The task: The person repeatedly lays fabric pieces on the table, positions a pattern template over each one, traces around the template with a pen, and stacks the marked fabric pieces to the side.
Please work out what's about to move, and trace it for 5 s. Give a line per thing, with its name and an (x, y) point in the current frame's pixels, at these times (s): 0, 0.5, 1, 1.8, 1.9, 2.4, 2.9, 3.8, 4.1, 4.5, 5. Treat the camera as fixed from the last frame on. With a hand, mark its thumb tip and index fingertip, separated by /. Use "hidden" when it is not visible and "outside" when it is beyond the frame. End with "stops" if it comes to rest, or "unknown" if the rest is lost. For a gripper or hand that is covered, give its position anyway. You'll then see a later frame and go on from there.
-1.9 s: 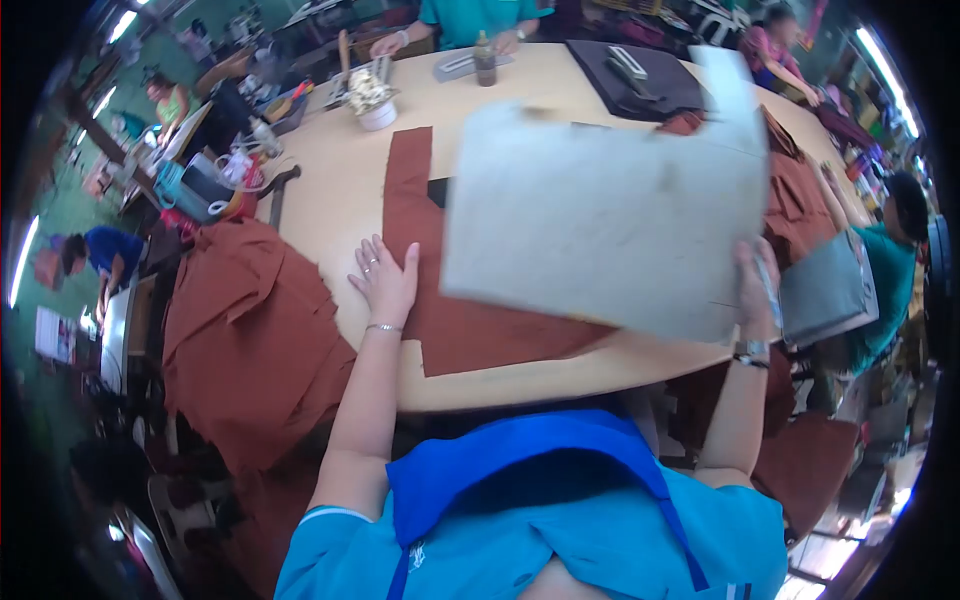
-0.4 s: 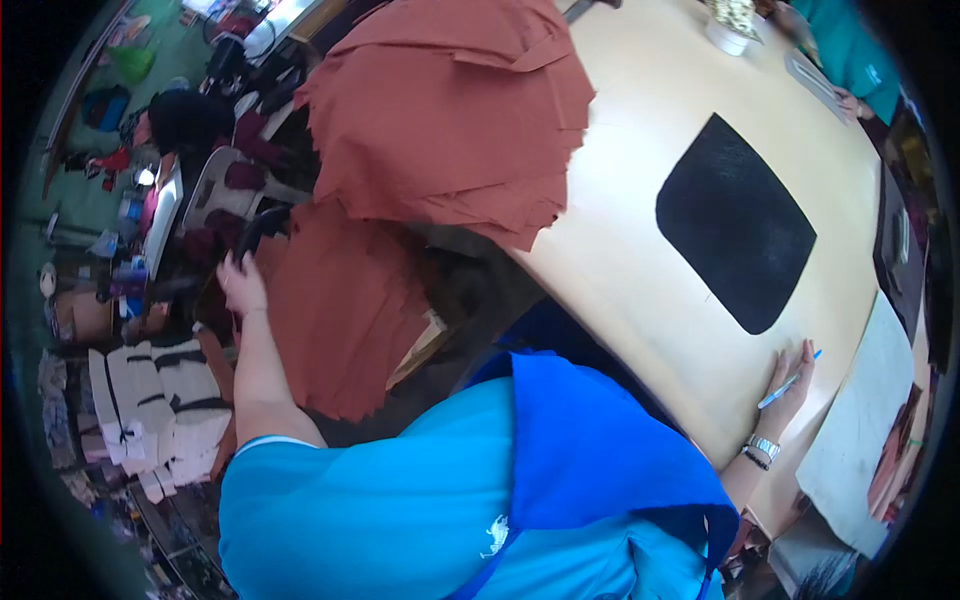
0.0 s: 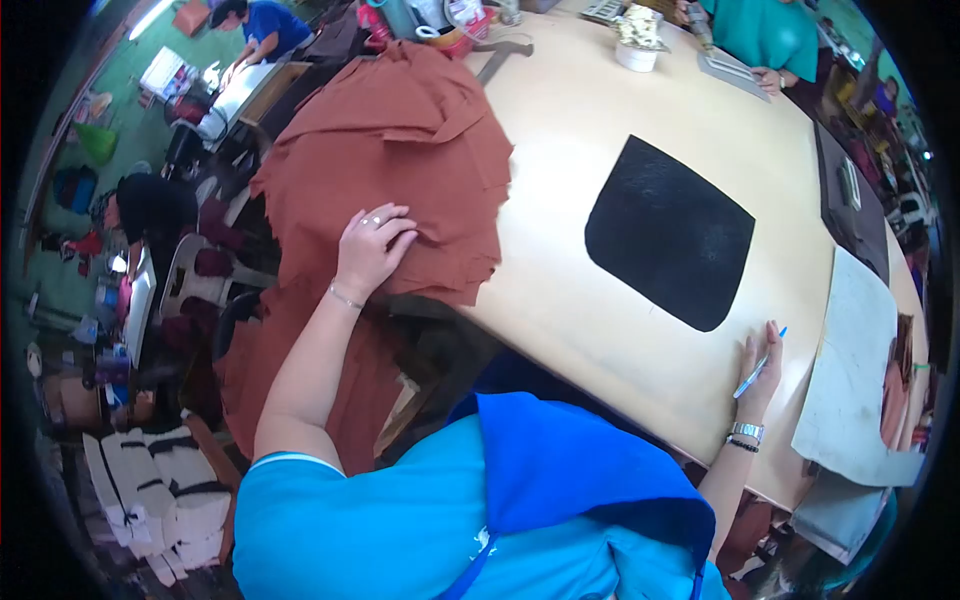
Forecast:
pale grey pattern template: (847, 360) (847, 360) (847, 360) (847, 360) (847, 360) (847, 360) (847, 360) (863, 366) (902, 297) (764, 274) (677, 298)
blue ballpoint pen: (759, 364) (760, 364) (740, 389) (875, 325) (870, 254) (890, 285) (759, 397) (854, 468) (865, 448) (886, 403) (778, 399)
rust-brown fabric piece: (398, 187) (441, 131) (662, 266) (712, 284) (726, 215) (811, 121) (690, 261) (677, 297) (642, 378) stops
left hand: (414, 237)/(408, 215) (556, 149)/(558, 136) (655, 316)/(679, 310) (643, 124)/(628, 120) (675, 75)/(671, 79) (718, 55)/(720, 49) (599, 276)/(606, 273) (582, 329)/(580, 310) (619, 243)/(630, 248) (636, 204)/(639, 196) (583, 233)/(574, 200)
right hand: (754, 342)/(770, 324) (757, 341)/(774, 326) (737, 365)/(738, 357) (858, 300)/(862, 299) (871, 231)/(868, 224) (887, 255)/(893, 236) (760, 388)/(762, 377) (870, 424)/(874, 424) unknown

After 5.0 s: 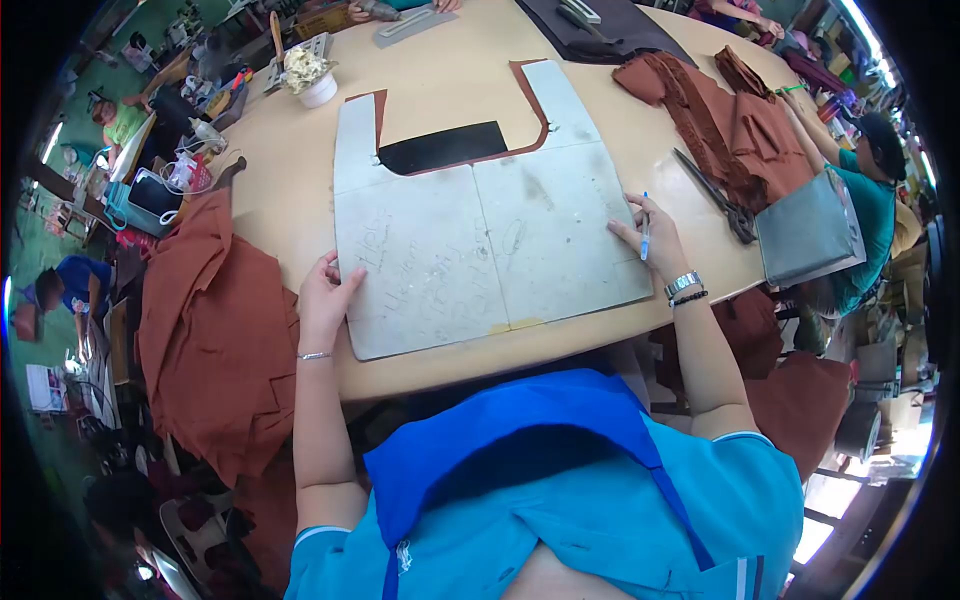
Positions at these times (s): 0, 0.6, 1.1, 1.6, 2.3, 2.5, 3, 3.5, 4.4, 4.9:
pale grey pattern template: (487, 240) (496, 231) (506, 237) (450, 255) (501, 238) (504, 235) (484, 226) (479, 219) (442, 184) (392, 187)
blue ballpoint pen: (645, 228) (637, 219) (658, 224) (656, 223) (653, 223) (654, 224) (665, 203) (552, 155) (507, 146) (415, 135)
left hand: (362, 271)/(341, 252) (361, 265)/(337, 246) (351, 265)/(336, 246) (355, 268)/(336, 247) (352, 269)/(335, 247) (353, 267)/(336, 245) (439, 194)/(431, 165) (459, 193)/(453, 165) (440, 208)/(422, 184) (440, 207)/(406, 178)
right hand: (611, 227)/(627, 200) (606, 221)/(622, 194) (625, 211)/(629, 195) (623, 216)/(628, 194) (624, 217)/(629, 200) (621, 217)/(628, 198) (629, 163)/(615, 162) (522, 159)/(521, 154) (482, 152)/(483, 150) (393, 151)/(395, 150)

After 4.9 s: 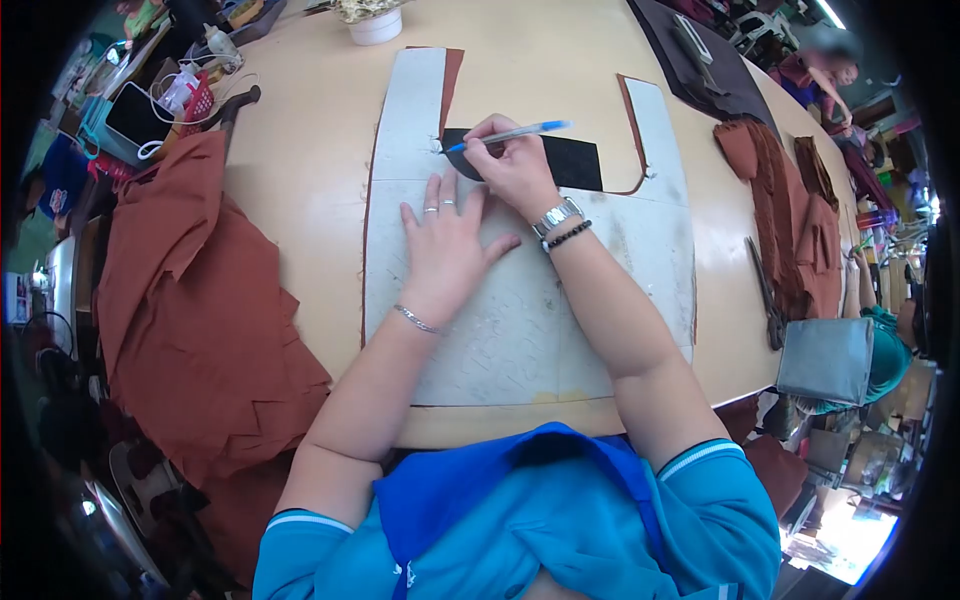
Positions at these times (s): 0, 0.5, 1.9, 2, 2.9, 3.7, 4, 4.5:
pale grey pattern template: (540, 292) (548, 295) (558, 292) (556, 291) (562, 320) (538, 314) (540, 315) (545, 317)
blue ballpoint pen: (507, 135) (494, 141) (691, 186) (691, 185) (710, 266) (494, 133) stops
left hand: (512, 239)/(477, 185) (512, 239)/(475, 181) (513, 241)/(482, 191) (515, 241)/(483, 190) (479, 256)/(438, 196) (495, 213)/(439, 157) unknown
right hand: (472, 146)/(473, 144) (459, 147)/(461, 146) (663, 176)/(662, 180) (670, 173)/(666, 176) (713, 241)/(682, 220) (457, 143)/(463, 142) stops

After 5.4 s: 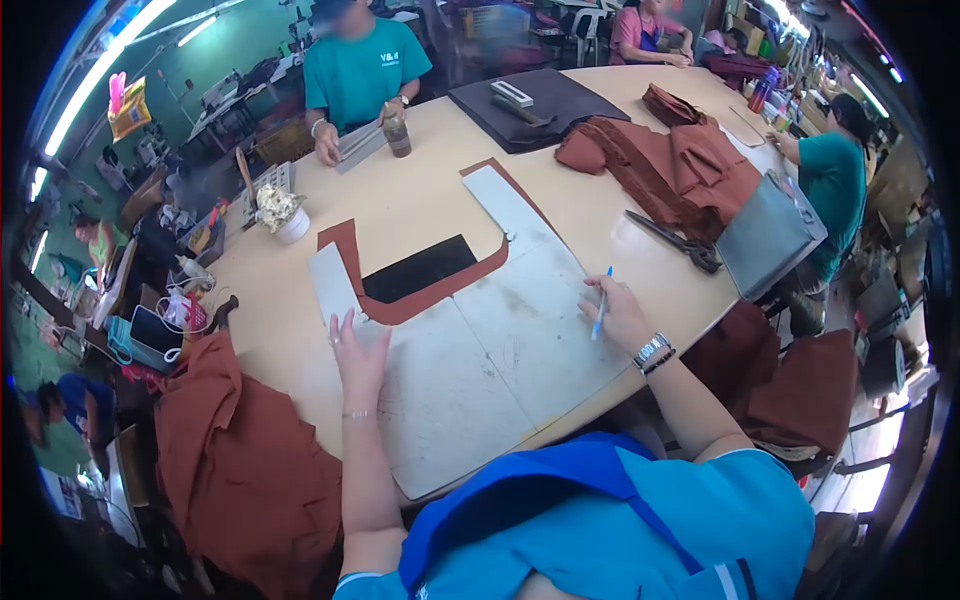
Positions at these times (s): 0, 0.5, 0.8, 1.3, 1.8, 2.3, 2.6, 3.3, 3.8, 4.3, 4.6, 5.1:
pale grey pattern template: (487, 360) (489, 358) (496, 337) (551, 308) (574, 241) (597, 239) (592, 226) (569, 227) (629, 178) stops
blue ballpoint pen: (602, 304) (627, 286) (652, 296) (698, 273) (736, 260) (714, 263) (721, 244) (717, 249) (650, 245) (564, 298) stops
rust-brown fabric piece: (435, 295) (435, 295) (435, 295) (515, 229) (539, 359) (550, 327) (560, 323) (480, 373) (458, 366) (262, 557) outside outside
left hand: (392, 334)/(351, 314) (400, 395)/(354, 373) (392, 392)/(351, 371) (398, 390)/(354, 371) (435, 360)/(403, 342) (489, 325)/(472, 304) (484, 316)/(475, 318) (377, 413)/(358, 408) (374, 369)/(366, 363) outside outside (282, 541)/(265, 519)
right hand: (584, 310)/(592, 287) (592, 289)/(588, 282) (613, 283)/(610, 265) (664, 257)/(662, 243) (702, 237)/(702, 224) (711, 238)/(715, 224) (719, 217)/(721, 206) (697, 215)/(697, 202) (631, 236)/(640, 212) (545, 301)/(540, 276) stops

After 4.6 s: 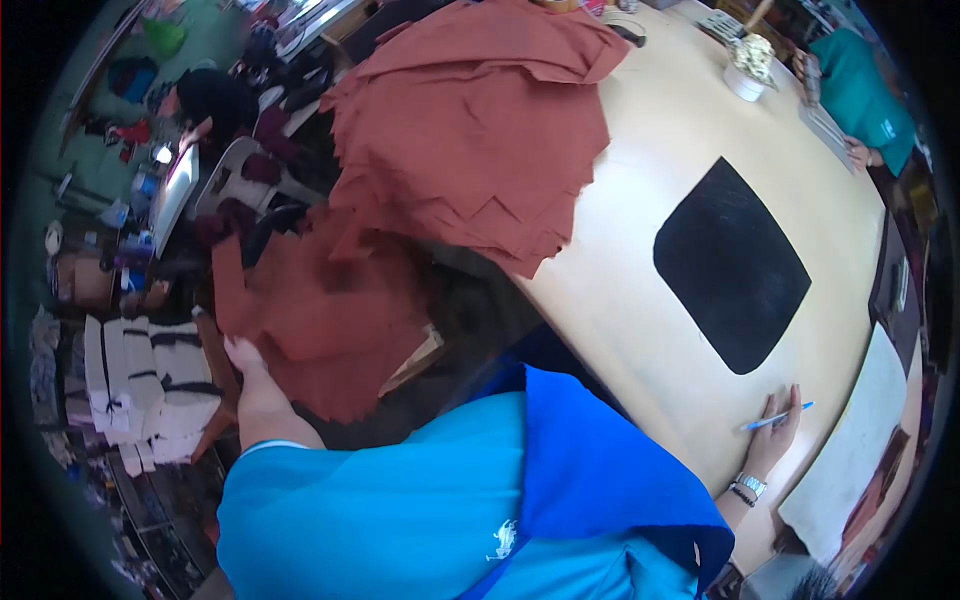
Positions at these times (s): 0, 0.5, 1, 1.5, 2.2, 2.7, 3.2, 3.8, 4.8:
blue ballpoint pen: (777, 417) (779, 417) (776, 416) (759, 404) hidden (822, 544) (832, 569) (882, 495) (784, 424)
rust-brown fabric piece: (322, 307) (355, 319) hidden hidden hidden hidden hidden hidden hidden
rust-brown fabric piece: (465, 142) (465, 142) (511, 115) (672, 249) (754, 389) (746, 435) (770, 431) (762, 355) (753, 279)
left hand: (233, 331)/(225, 325) (429, 188)/(450, 160) (461, 58)/(467, 58) (755, 382)/(764, 379) (663, 210)/(679, 210) (658, 188)/(665, 152) (816, 408)/(822, 404) (799, 205)/(778, 192) (684, 266)/(689, 264)
right hand: (775, 400)/(794, 387) (774, 402)/(797, 387) (775, 402)/(796, 391) (757, 385)/(779, 365) (847, 539)/(860, 525) (836, 519)/(846, 503) (842, 549)/(864, 526) (878, 458)/(886, 449) (789, 424)/(795, 407)

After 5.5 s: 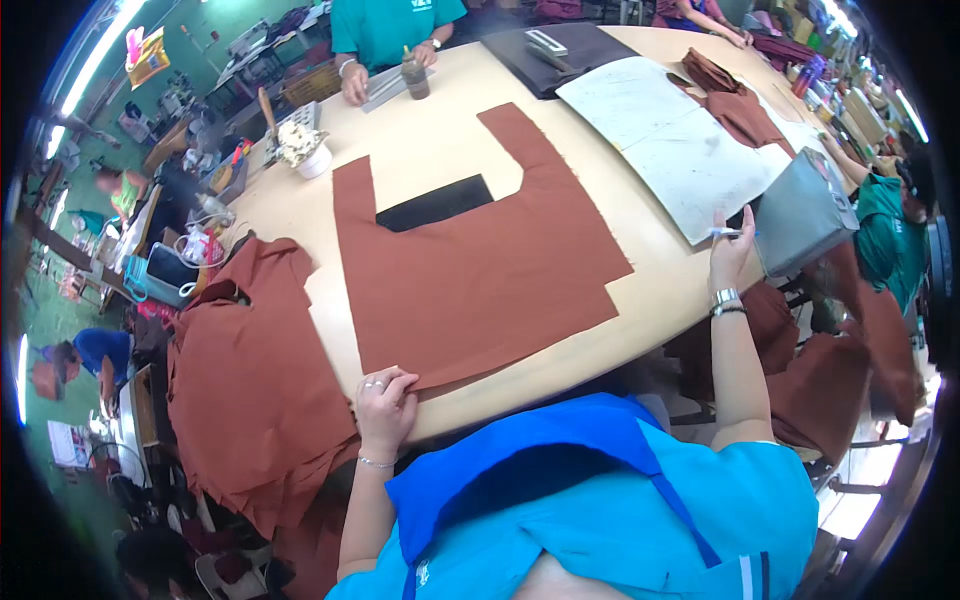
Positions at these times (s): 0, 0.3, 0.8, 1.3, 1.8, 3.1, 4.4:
pale grey pattern template: (667, 147) (663, 133) (538, 73) (480, 268) (485, 283) (479, 286) (487, 285)
blue ballpoint pen: (726, 231) (717, 230) (699, 227) (674, 224) (637, 258) (651, 261) (570, 215)
rust-brown fabric piece: (480, 285) (480, 286) (498, 134) stops
left hand: (410, 390)/(412, 382) (425, 394)/(412, 395) (357, 298)/(388, 286) (358, 328)/(341, 312) (380, 347)/(350, 328) (362, 342)/(351, 329) (451, 242)/(442, 216)
right hand: (715, 212)/(746, 204) (726, 182)/(725, 186) (662, 25)/(638, 13) (619, 224)/(610, 206) (604, 266)/(614, 233) (616, 252)/(620, 233) (537, 208)/(534, 203)

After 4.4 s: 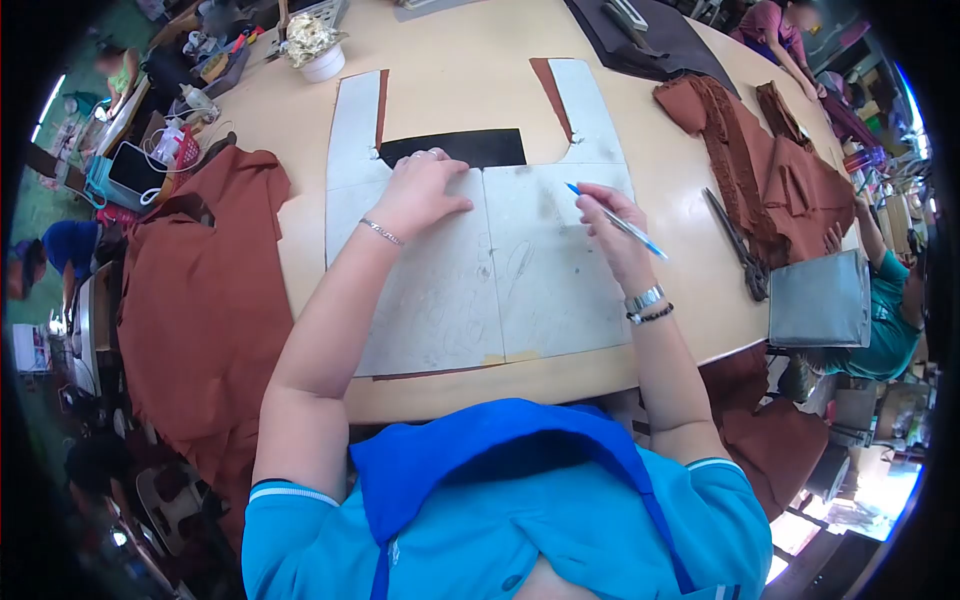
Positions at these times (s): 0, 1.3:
blue ballpoint pen: (617, 220) (468, 140)
left hand: (465, 203)/(462, 168) (440, 222)/(412, 188)
right hand: (582, 200)/(578, 191) (433, 147)/(434, 145)

